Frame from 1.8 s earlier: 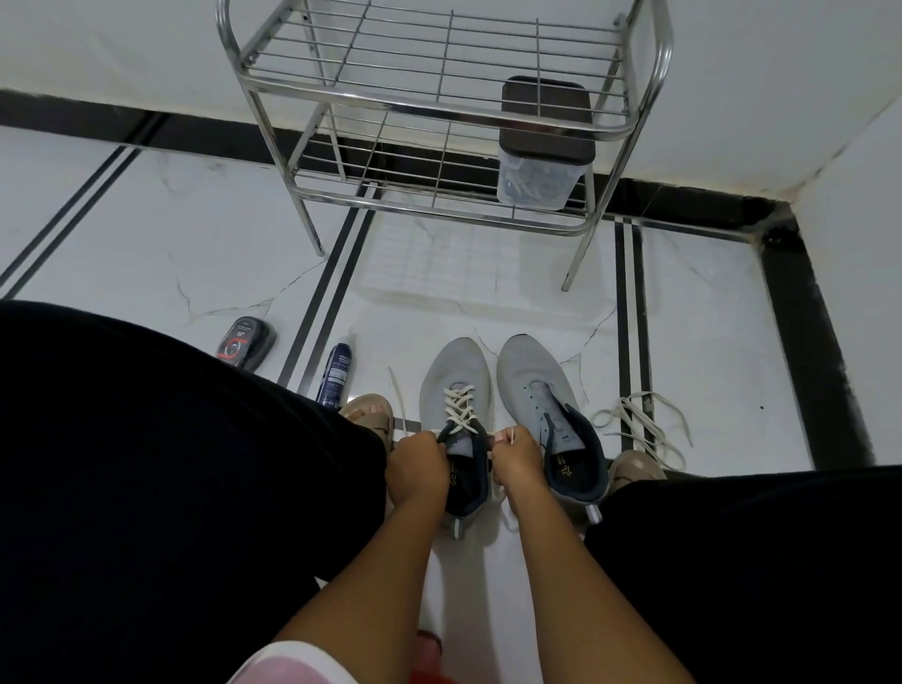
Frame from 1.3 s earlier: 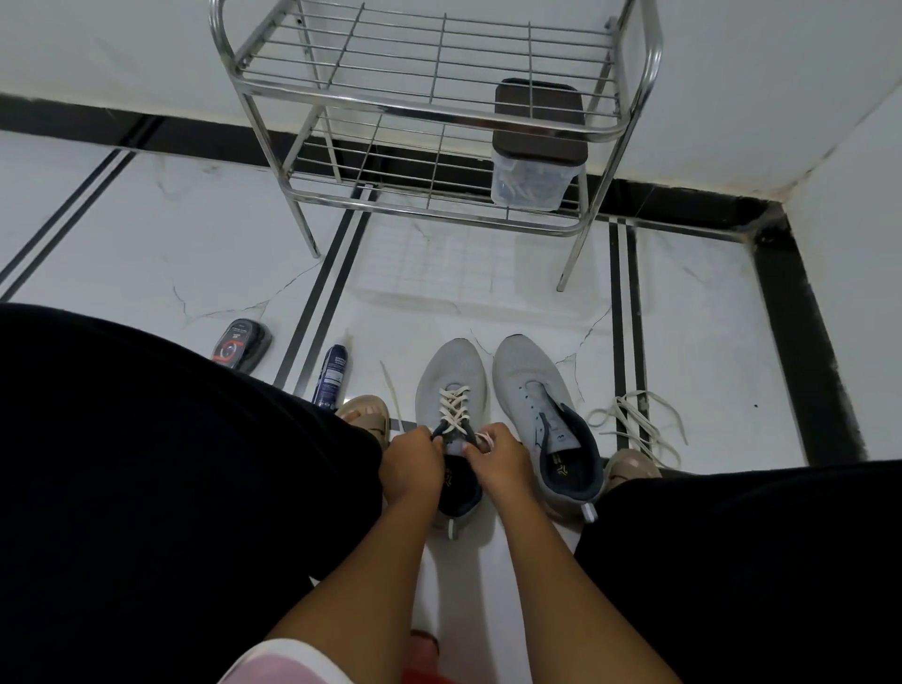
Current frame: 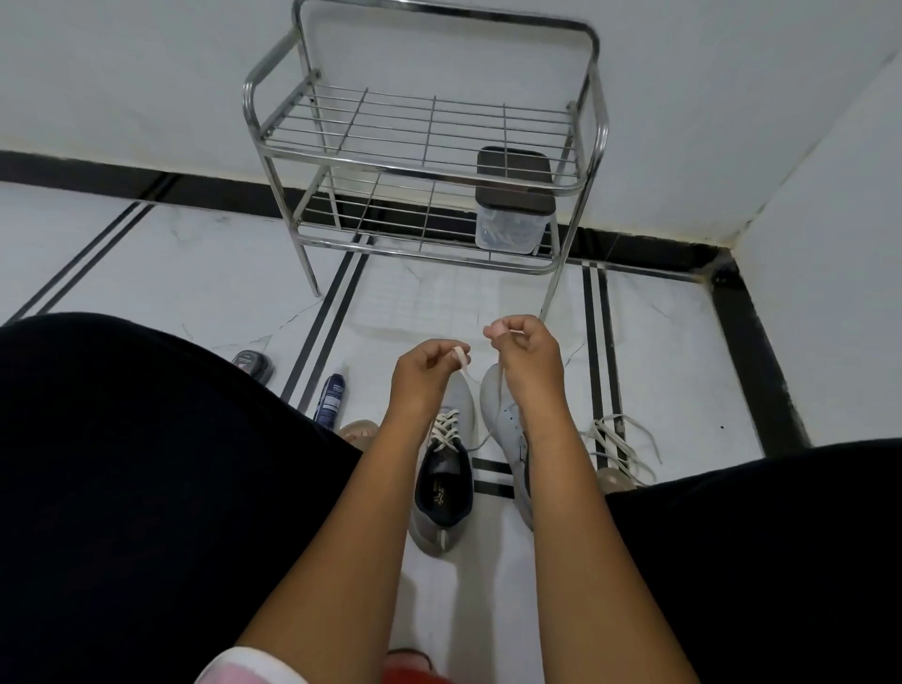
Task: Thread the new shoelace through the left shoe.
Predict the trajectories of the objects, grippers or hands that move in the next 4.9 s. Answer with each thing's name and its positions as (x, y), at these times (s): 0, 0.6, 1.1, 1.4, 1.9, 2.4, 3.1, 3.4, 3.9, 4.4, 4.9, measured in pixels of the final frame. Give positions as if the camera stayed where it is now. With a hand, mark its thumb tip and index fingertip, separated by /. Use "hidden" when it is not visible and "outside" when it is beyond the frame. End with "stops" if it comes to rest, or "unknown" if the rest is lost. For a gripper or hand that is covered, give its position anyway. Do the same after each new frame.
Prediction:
left hand: (458, 354)/(469, 349) (476, 345)/(479, 337) (473, 343)/(477, 337) (393, 378)/(390, 361) (415, 452)/(423, 453) (410, 443)/(404, 450) (423, 372)/(421, 360) (466, 348)/(468, 347) (476, 345)/(479, 344) (479, 353)/(484, 348) (477, 356)/(480, 350)
right hand: (497, 323)/(494, 324) (479, 330)/(479, 330) (474, 329)/(470, 328) (523, 372)/(513, 364) (452, 495)/(467, 492) (467, 501)/(472, 495) (495, 367)/(479, 357) (487, 326)/(479, 322) (475, 335)/(474, 328) stops

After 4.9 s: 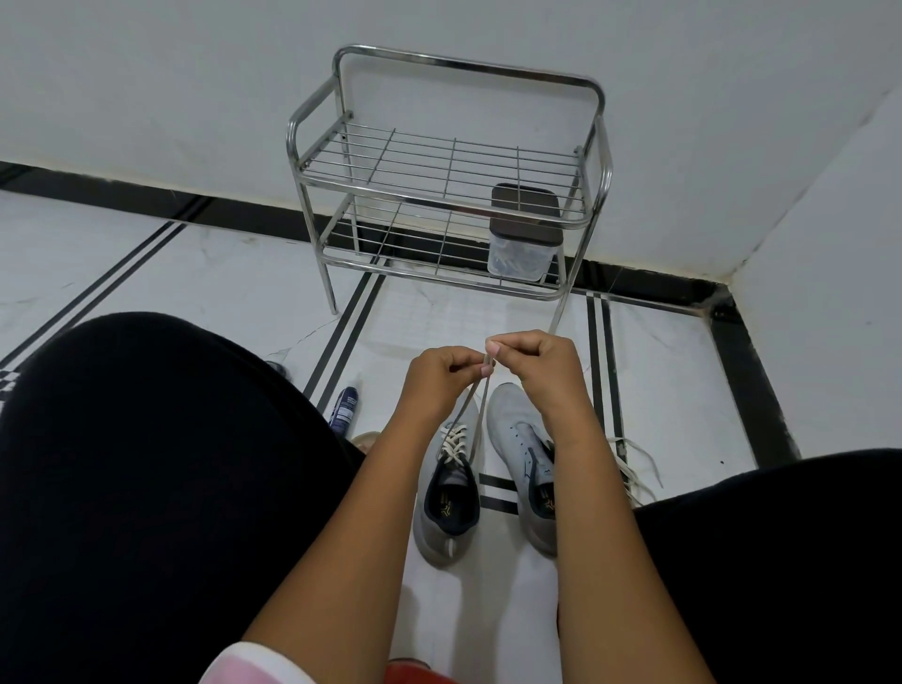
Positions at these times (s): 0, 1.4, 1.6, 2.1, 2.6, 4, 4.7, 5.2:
cream shoelace: (458, 429) (459, 425) (459, 425) (459, 420) (460, 432) (453, 450) (453, 456) (456, 445)
left hand: (489, 368)/(492, 363) (490, 364)/(490, 364) (489, 363)/(489, 363) (479, 348)/(483, 347) (437, 384)/(467, 419) (429, 460)/(441, 459) (421, 459)/(427, 465) (435, 428)/(450, 435)
right hand: (490, 344)/(488, 341) (530, 329)/(522, 325) (488, 388)/(487, 379) (460, 397)/(447, 409) (477, 415)/(466, 417) (463, 454)/(464, 458) (480, 465)/(477, 477) (489, 434)/(465, 446)

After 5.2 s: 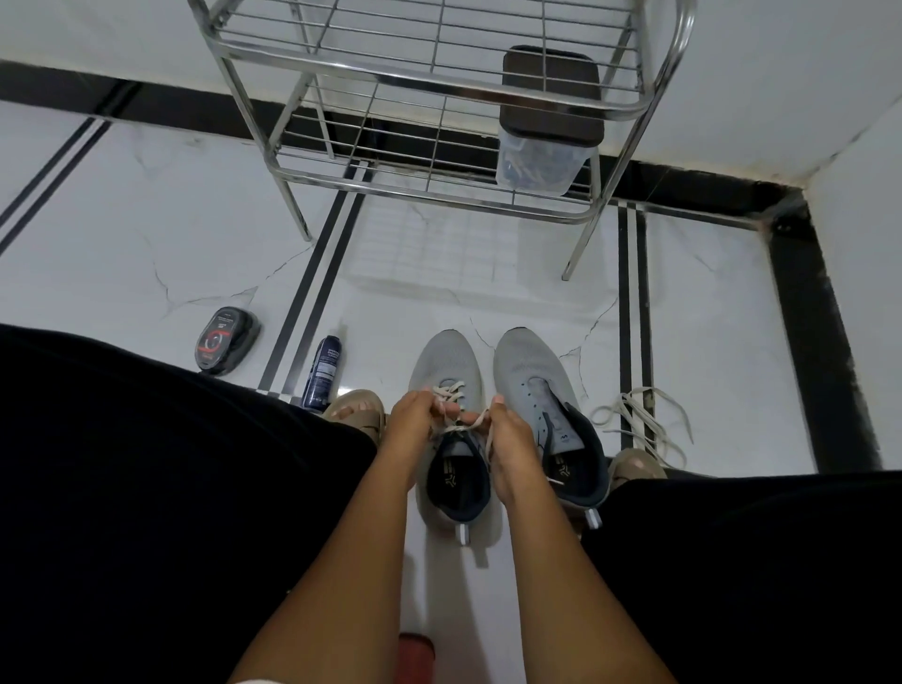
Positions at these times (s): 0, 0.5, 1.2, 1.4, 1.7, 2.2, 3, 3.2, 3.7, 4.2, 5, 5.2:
cream shoelace: (457, 416) (458, 413) (457, 407) (457, 407) (454, 410) (453, 415) (452, 419) (453, 420) (457, 427) (452, 427) (423, 359) (423, 359)
left hand: (431, 398)/(449, 407) (445, 410)/(458, 401) (449, 405)/(454, 401) (453, 406)/(462, 408) (462, 414)/(463, 419) (455, 417)/(445, 413) (441, 423)/(464, 413) (439, 422)/(455, 420) (430, 429)/(440, 439) (416, 425)/(422, 427) (400, 445)/(404, 450) (415, 468)/(405, 467)
right hand: (497, 399)/(467, 416) (473, 403)/(459, 399) (464, 405)/(468, 402) (464, 401)/(461, 403) (458, 411)/(450, 409) (453, 412)/(445, 417) (465, 421)/(466, 420) (465, 418)/(468, 424) (489, 412)/(473, 428) (503, 422)/(501, 429) (492, 460)/(499, 471) (468, 518)/(472, 530)

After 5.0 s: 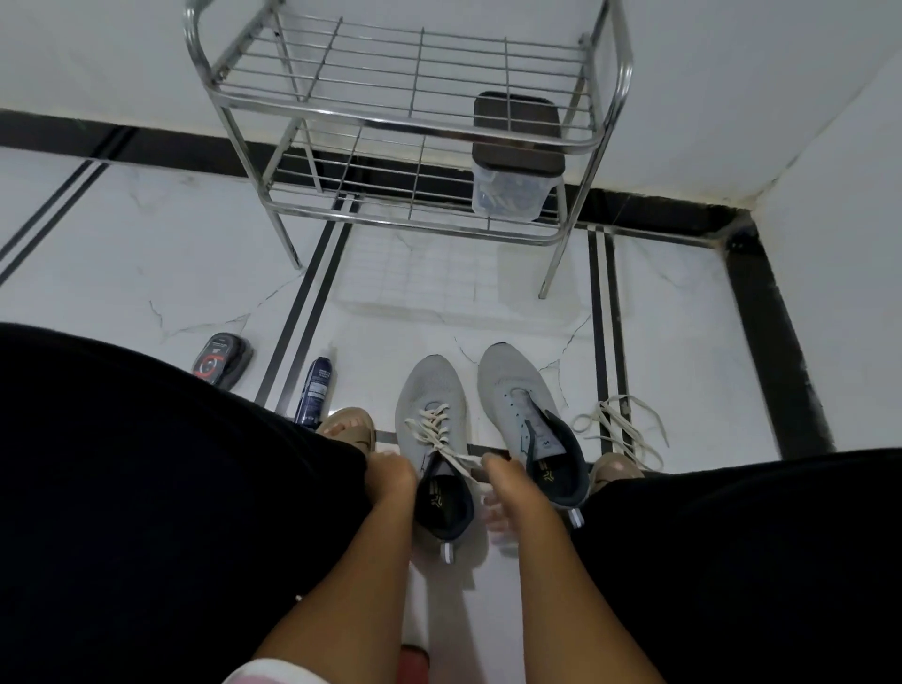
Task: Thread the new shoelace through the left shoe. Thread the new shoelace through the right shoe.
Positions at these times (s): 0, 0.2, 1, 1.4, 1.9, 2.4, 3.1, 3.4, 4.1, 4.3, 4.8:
grey sneaker (left foot): (435, 451) (432, 449) (407, 391) stops
grey sneaker (right foot): (531, 426) (531, 426) (502, 450) (483, 477) (482, 481) (492, 508) (484, 551) (480, 553) stops
cream shoelace: (622, 427) (622, 427) (622, 427) (622, 427) (613, 426) (619, 410) (592, 436) (580, 441) stops
left hand: (390, 457)/(395, 462) (405, 478)/(396, 478) (490, 427)/(486, 416) (479, 447)/(468, 436) (475, 445)/(461, 429) (483, 459)/(476, 470) (464, 501)/(461, 511) (458, 515)/(464, 531) (466, 501)/(473, 510) stops
right hand: (478, 466)/(486, 478) (458, 522)/(462, 533) (491, 531)/(492, 538) (595, 454)/(594, 452) (597, 443)/(595, 438) (561, 341)/(555, 336) (517, 452)/(504, 457) (487, 504)/(484, 511) (494, 499)/(487, 505) (498, 499)/(493, 502) (487, 503)/(479, 510)

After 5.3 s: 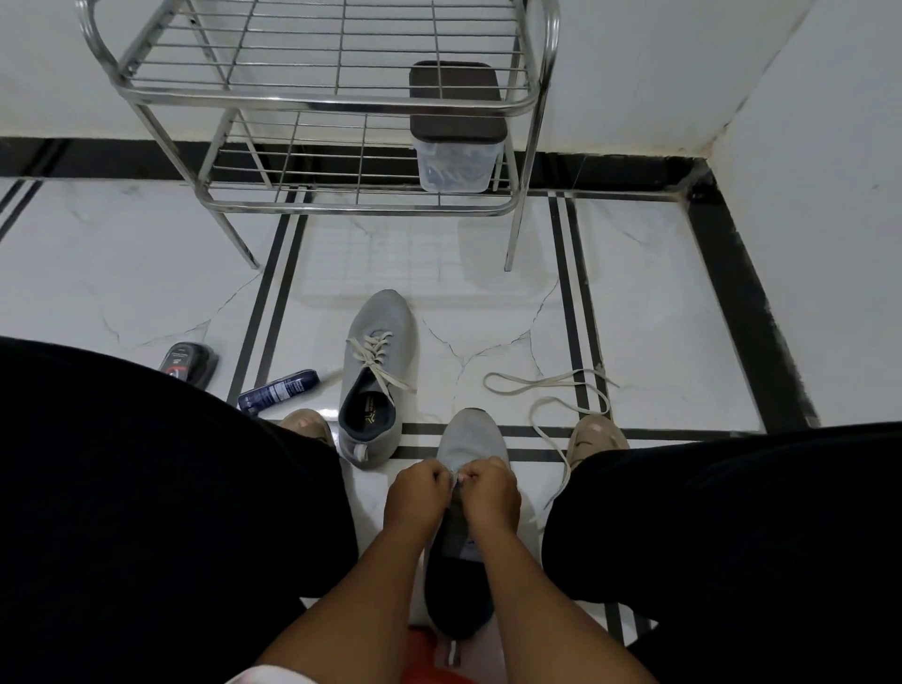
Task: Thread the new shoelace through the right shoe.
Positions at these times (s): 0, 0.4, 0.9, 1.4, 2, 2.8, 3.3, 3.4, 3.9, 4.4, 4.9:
cream shoelace: (551, 406) (545, 413) (528, 447) (529, 447) (517, 445) (499, 448) (486, 447) (486, 447) (489, 451) (483, 455) (481, 461)
left hand: (441, 470)/(448, 472) (445, 466)/(448, 469) (367, 337)/(371, 337) (439, 458)/(436, 466) (449, 468)/(443, 476) (449, 469)/(443, 473) (350, 469)/(364, 461) (394, 476)/(384, 459) (435, 461)/(416, 443) (456, 469)/(444, 467) (441, 457)/(412, 464)
right hand: (469, 476)/(458, 480) (484, 499)/(493, 502) (497, 506)/(499, 506) (498, 507)/(497, 504) (494, 504)/(495, 505) (489, 507)/(498, 504) (485, 504)/(497, 505) (486, 504)/(498, 505) (482, 471)/(486, 488) (485, 472)/(483, 475) (486, 475)/(486, 465)

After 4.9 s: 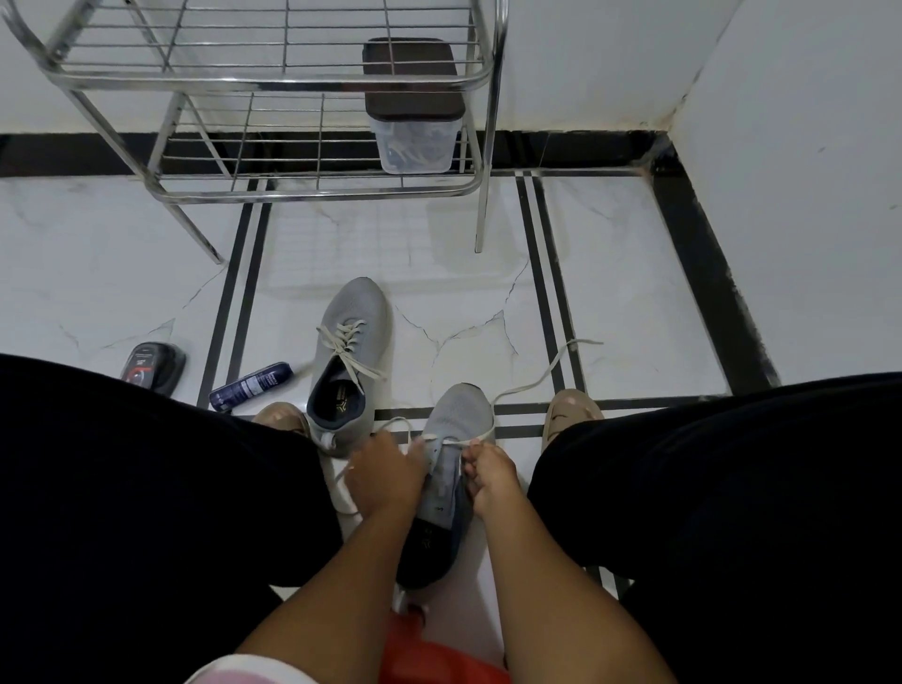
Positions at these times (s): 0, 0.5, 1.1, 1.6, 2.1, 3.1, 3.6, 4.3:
cream shoelace: (458, 440) (461, 442) (460, 394) (445, 391) (424, 415) (408, 433) (400, 439) (404, 429)
left hand: (419, 439)/(391, 448) (420, 448)/(412, 445) (448, 380)/(464, 384) (374, 405)/(369, 414) (449, 363)/(456, 373) (445, 441)/(441, 444) stops
right hand: (465, 453)/(464, 443) (447, 453)/(457, 459) (470, 347)/(464, 349) (529, 309)/(524, 306) (472, 345)/(476, 351) (467, 457)/(463, 456) (468, 467)/(459, 455) (461, 460)/(450, 455)

